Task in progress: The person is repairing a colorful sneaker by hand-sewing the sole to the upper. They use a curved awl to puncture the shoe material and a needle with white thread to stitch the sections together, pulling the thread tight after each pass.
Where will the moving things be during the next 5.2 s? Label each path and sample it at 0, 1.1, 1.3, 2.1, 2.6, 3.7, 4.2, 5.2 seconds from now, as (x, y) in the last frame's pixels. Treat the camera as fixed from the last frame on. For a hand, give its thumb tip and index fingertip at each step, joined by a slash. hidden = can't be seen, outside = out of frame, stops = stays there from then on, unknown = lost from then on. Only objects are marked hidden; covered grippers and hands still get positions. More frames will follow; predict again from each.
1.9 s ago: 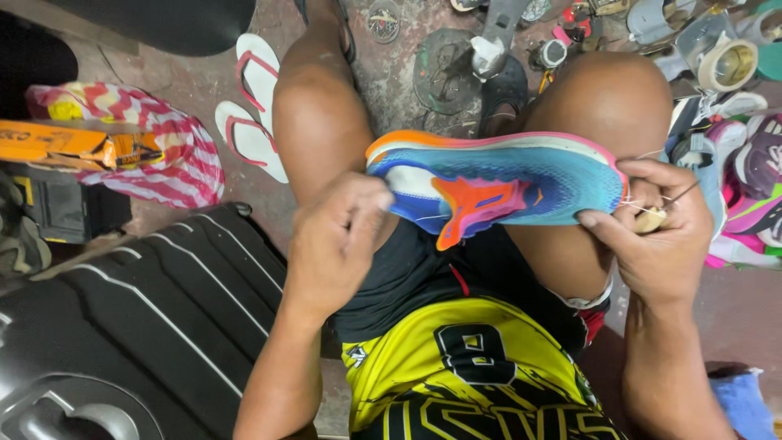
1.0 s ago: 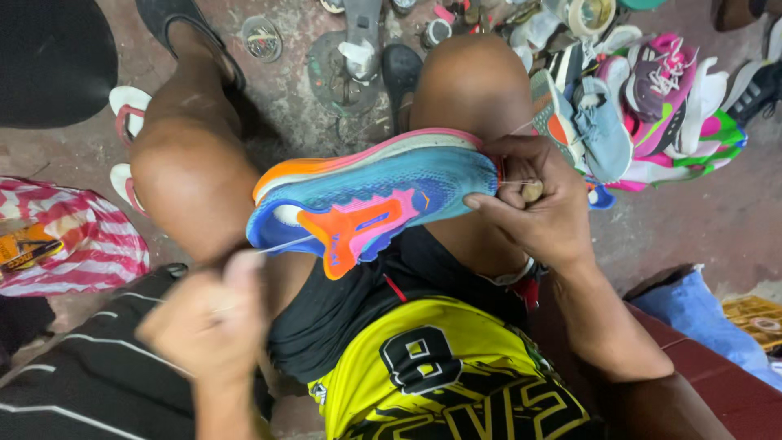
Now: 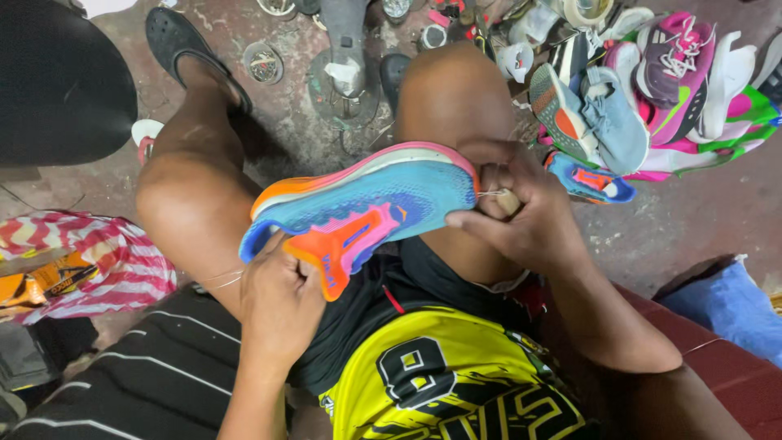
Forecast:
blue, pink and orange sneaker: (363, 210) (356, 211) (354, 214) (350, 209) (350, 213) (356, 200) (351, 199) (348, 192)
wooden-handled awl: (507, 200) (562, 166) (543, 181) (529, 141) (530, 171) (504, 233) (496, 235) (498, 229)
white thread: (489, 193) (503, 186) (507, 176) (466, 163) (480, 155) (443, 241) (434, 244) (440, 237)
left hand: (313, 262)/(311, 269) (328, 260)/(326, 225) (338, 253)/(334, 227) (338, 238)/(319, 212) (291, 250)/(291, 232) (305, 179)/(301, 181) (306, 179)/(301, 171) (303, 170)/(297, 165)
right hand: (450, 219)/(470, 146) (543, 171)/(535, 186) (552, 154)/(534, 168) (506, 141)/(504, 164) (540, 135)/(522, 162) (523, 194)/(498, 211) (513, 197)/(492, 213) (520, 192)/(500, 208)

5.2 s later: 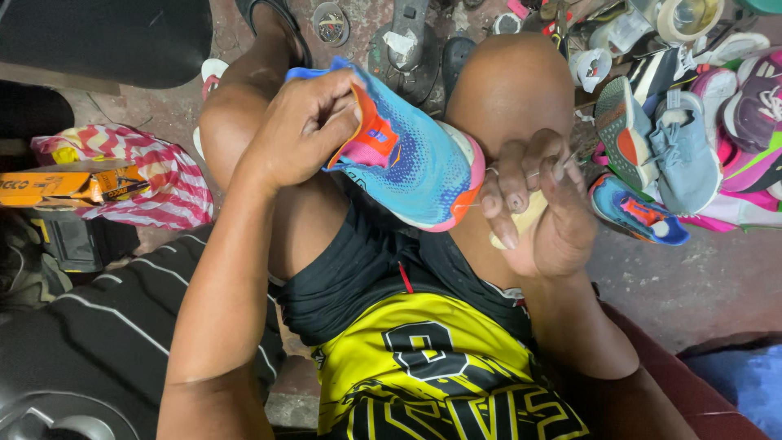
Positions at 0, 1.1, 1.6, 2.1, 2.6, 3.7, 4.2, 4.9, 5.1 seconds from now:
wooden-handled awl: (532, 208) (590, 217) (583, 214) (548, 213) (535, 206) (567, 217) (565, 217) (567, 215) (577, 214)
white thread: (472, 204) (518, 195) (517, 211) (502, 199) (500, 194) (513, 207) stops
left hand: (359, 116)/(353, 112) (364, 138)/(351, 116) (361, 132)/(353, 114) (366, 133)/(355, 119) (374, 135)/(354, 117) (372, 129)/(355, 112) (372, 132)/(355, 113) stops
right hand: (563, 171)/(538, 189) (600, 179)/(589, 198) (577, 203)/(552, 196) (510, 199)/(512, 186) (506, 192)/(518, 183) (536, 201)/(525, 180) (535, 199)/(521, 178) (535, 200)/(519, 182) (544, 197)/(528, 178)

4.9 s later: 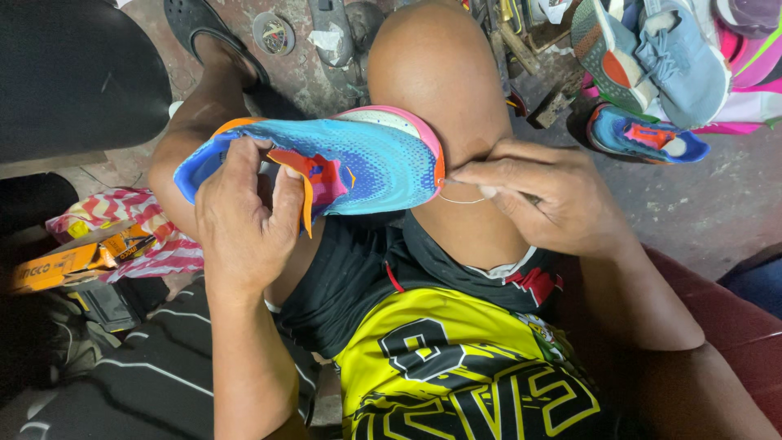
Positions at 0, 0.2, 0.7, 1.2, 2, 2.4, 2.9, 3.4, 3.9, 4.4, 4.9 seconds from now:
blue, pink and orange sneaker: (315, 163) (315, 162) (317, 164) (316, 164) (319, 165) (321, 163) (317, 167) (296, 162) (281, 165) (276, 164) (273, 166)
wooden-handled awl: (523, 196) (532, 192) (524, 195) (524, 194) (536, 187) (535, 188) (538, 221) (531, 213) (520, 194) (466, 186) (490, 173)
white thread: (462, 200) (464, 200) (463, 201) (462, 201) (466, 199) (466, 198) (464, 203) (464, 188) (420, 170) (416, 171) (428, 164)
left hand: (289, 163)/(270, 150) (289, 165)/(270, 152) (291, 166)/(271, 151) (291, 165)/(272, 152) (291, 170)/(273, 151) (291, 171)/(273, 153) (294, 173)/(276, 157) (285, 181)/(259, 161) (278, 177)/(251, 155) stops
right hand: (487, 185)/(462, 171) (495, 180)/(471, 165) (486, 185)/(462, 170) (485, 187)/(463, 179) (495, 185)/(476, 170) (494, 189)/(473, 177) (511, 237)/(497, 233) (500, 229)/(490, 222) (522, 211)/(514, 198) (423, 167)/(430, 162) (451, 175)/(452, 162)

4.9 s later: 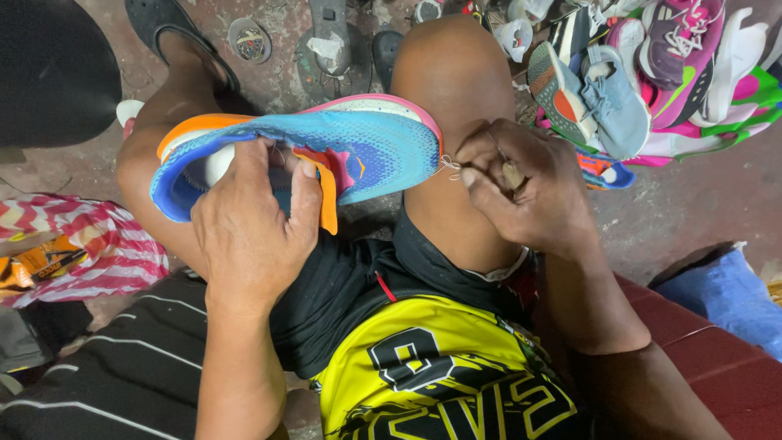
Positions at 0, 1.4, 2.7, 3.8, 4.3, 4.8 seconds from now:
blue, pink and orange sneaker: (302, 155) (308, 152) (318, 153) (325, 176) (325, 173) (335, 158)
wooden-handled awl: (511, 175) (528, 159) (516, 182) (496, 189) (505, 185) (503, 183)
white thread: (451, 165) (454, 162) (457, 168) (233, 230) (248, 225) (484, 169)
left hand: (306, 164)/(277, 143) (313, 163)/(282, 143) (314, 165)/(287, 140) (178, 203)/(174, 273) (163, 250)/(166, 264) (322, 230)/(331, 183)
right hand: (472, 176)/(476, 163) (486, 163)/(493, 162) (480, 166)/(478, 164) (440, 192)/(455, 135) (443, 186)/(459, 131) (445, 185)/(462, 132)

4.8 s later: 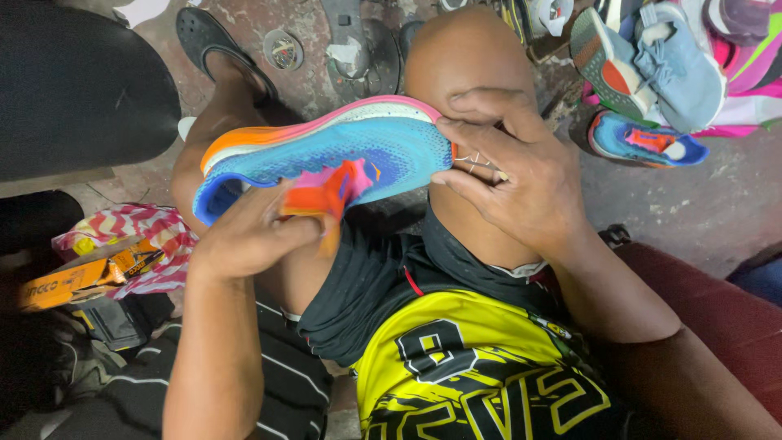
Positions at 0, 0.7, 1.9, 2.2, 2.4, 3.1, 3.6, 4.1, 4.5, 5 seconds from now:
blue, pink and orange sneaker: (328, 159) (364, 179) (360, 191) (359, 189) (360, 188) (355, 192) (354, 191) (356, 187) stops
wooden-handled awl: (495, 174) (593, 140) (442, 232) (440, 228) (439, 226) (441, 227) (442, 225) (440, 221) (444, 223) (444, 217)
white thread: (474, 160) (496, 145) (423, 231) (425, 227) (413, 231) (420, 226) (424, 221) (419, 223) (428, 220) (430, 212)
left hand: (323, 228)/(333, 183) (303, 211)/(350, 149) (313, 217)/(346, 166) (314, 216)/(347, 157) (317, 214)/(340, 165) (315, 222)/(337, 169) (316, 220)/(339, 165) (319, 216)/(341, 165) stops
right hand: (438, 179)/(445, 124) (636, 106)/(591, 130) (449, 238)/(430, 210) (449, 231)/(428, 206) (447, 227)/(426, 203) (449, 233)/(426, 206) (452, 231)/(429, 204) (449, 226)/(426, 203) (455, 230)/(432, 201) (457, 221)/(434, 196)

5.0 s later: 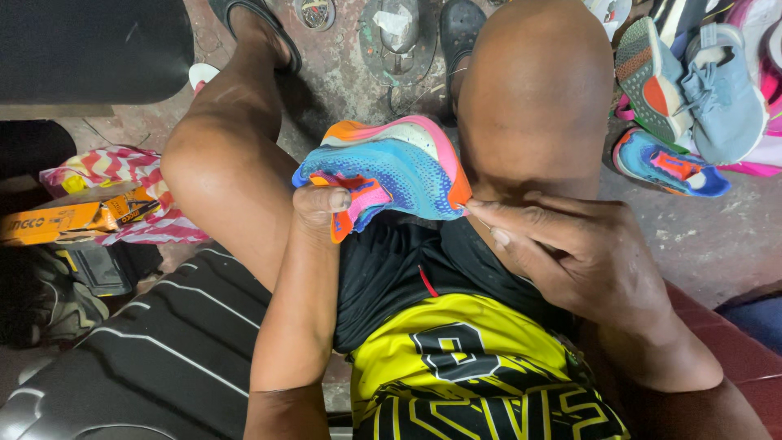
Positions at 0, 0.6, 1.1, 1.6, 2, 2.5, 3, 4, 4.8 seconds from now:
blue, pink and orange sneaker: (384, 171) (385, 171) (386, 166) (374, 160) (364, 158) (348, 155) (347, 153) (345, 154) (345, 161)
wooden-handled awl: (490, 226) (497, 220) hidden hidden hidden hidden hidden hidden (534, 202)
white thread: (475, 219) (481, 216) (490, 212) (495, 206) (481, 206) (460, 208) (459, 207) (441, 203) hidden
left hand: (344, 200)/(368, 148) (355, 199)/(374, 133) (362, 196)/(374, 132) (367, 217)/(374, 146) (355, 214)/(368, 148) (347, 209)/(364, 150) (349, 205)/(365, 152) (363, 191)/(370, 160) (236, 228)/(260, 197)
right hand: (502, 233)/(483, 203) (511, 227)/(486, 193) (522, 207)/(501, 178) (540, 196)/(515, 171) (532, 203)/(502, 167) (505, 212)/(481, 175) (509, 212)/(475, 169) (477, 192)/(444, 157) (377, 181)/(374, 157)

